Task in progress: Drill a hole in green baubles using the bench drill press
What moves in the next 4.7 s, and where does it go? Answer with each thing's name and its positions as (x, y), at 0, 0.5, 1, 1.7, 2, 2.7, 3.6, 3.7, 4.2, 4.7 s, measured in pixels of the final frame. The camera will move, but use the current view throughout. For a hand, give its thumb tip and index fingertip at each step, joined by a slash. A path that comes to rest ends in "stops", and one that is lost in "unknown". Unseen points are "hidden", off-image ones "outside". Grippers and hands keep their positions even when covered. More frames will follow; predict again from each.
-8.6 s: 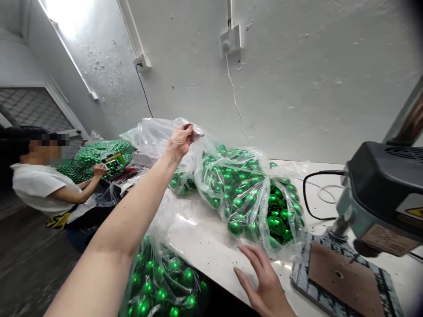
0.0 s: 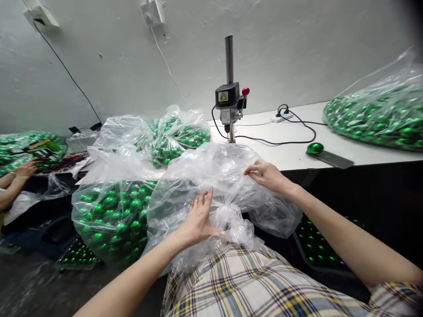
empty clear plastic bag: (218, 195) (224, 189) (227, 186) (216, 177) (216, 181) (220, 185) (224, 183) (224, 182) (220, 183) (220, 183)
white plastic tie string: hidden hidden (232, 194) (235, 174) (236, 181) (236, 172) (261, 167) (264, 166) (264, 167) (272, 170)
left hand: (227, 238)/(213, 188) (232, 221)/(224, 208) (238, 189)/(240, 169) (240, 180)/(236, 175) (244, 185)/(235, 180) (241, 176)/(237, 177) (246, 173)/(245, 173) (247, 175)/(248, 175) (256, 183)/(252, 183) (257, 189)/(257, 182)
right hand: (246, 168)/(243, 173) (247, 203)/(245, 206) (262, 170)/(255, 183) (242, 180)/(235, 178) (253, 163)/(244, 162) (245, 172)/(244, 175) (268, 162)/(266, 169) (268, 161)/(267, 167) (282, 155)/(272, 166) (297, 151)/(301, 164)

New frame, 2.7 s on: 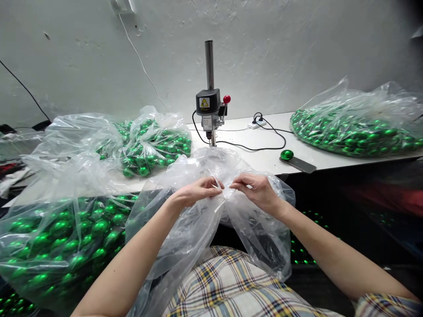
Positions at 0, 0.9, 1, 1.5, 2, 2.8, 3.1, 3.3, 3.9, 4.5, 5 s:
empty clear plastic bag: (205, 203) (209, 200) (209, 199) (205, 199) (205, 199) (209, 196) (209, 194) (209, 194) (212, 196) (213, 196) (214, 201)
white plastic tie string: (221, 187) (247, 181) (250, 180) (249, 180) (257, 183) (284, 218) (291, 247) (287, 256) (274, 228) (261, 227) (240, 185)
left hand: (227, 193)/(223, 191) (233, 189)/(231, 187) (234, 192)/(233, 189) (243, 198)/(238, 197) (244, 204)/(243, 196) (246, 202)/(240, 204) (242, 203)/(240, 209) (244, 206)/(238, 210) (242, 205)/(237, 210) (249, 214)/(246, 209) (235, 188)/(228, 191)
right hand: (231, 188)/(231, 190) (254, 176)/(250, 182) (253, 175)/(251, 180) (266, 169)/(257, 178) (279, 165)/(282, 176) (264, 190)/(265, 190) (249, 209)/(241, 207) (246, 213)/(248, 215) (246, 208)/(247, 215) (253, 194)/(250, 205) (246, 218)/(245, 222)

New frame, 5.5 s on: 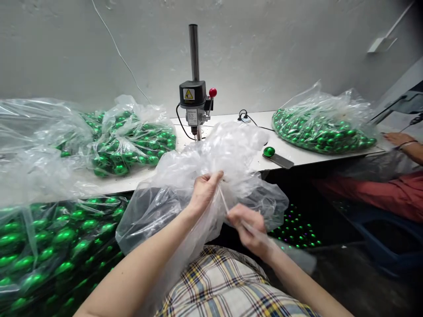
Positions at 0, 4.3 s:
empty clear plastic bag: (202, 192) (249, 182)
left hand: (231, 173)/(227, 189) (199, 217)/(207, 212)
right hand: (228, 222)/(225, 216) (241, 144)/(242, 140)

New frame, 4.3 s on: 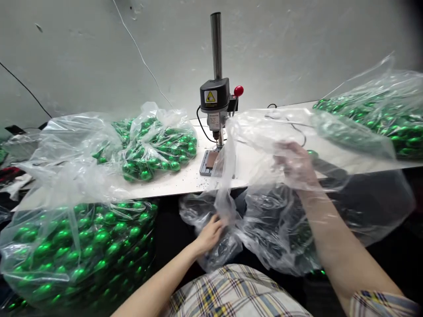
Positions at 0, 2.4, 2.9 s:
empty clear plastic bag: (284, 198) (188, 228) (207, 207)
left hand: (221, 229)/(229, 223) (141, 190)/(141, 199) (201, 193)/(202, 191)
right hand: (275, 152)/(277, 146) (220, 211)/(218, 205) (261, 207)/(248, 192)

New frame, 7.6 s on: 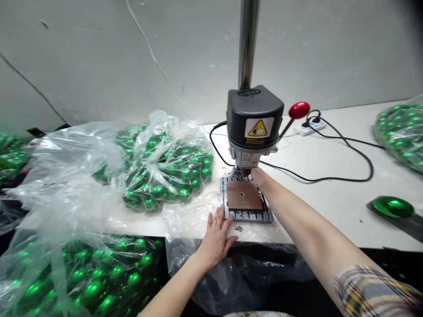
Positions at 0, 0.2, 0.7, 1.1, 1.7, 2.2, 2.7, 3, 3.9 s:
empty clear plastic bag: (228, 255) (236, 256) (239, 266) (238, 272) (251, 277) (208, 253) stops
left hand: (232, 235)/(233, 216) (229, 253)/(234, 228) outside outside outside (153, 178)/(160, 174) (167, 162)/(167, 162) (186, 171)/(186, 163) (202, 186)/(214, 186)

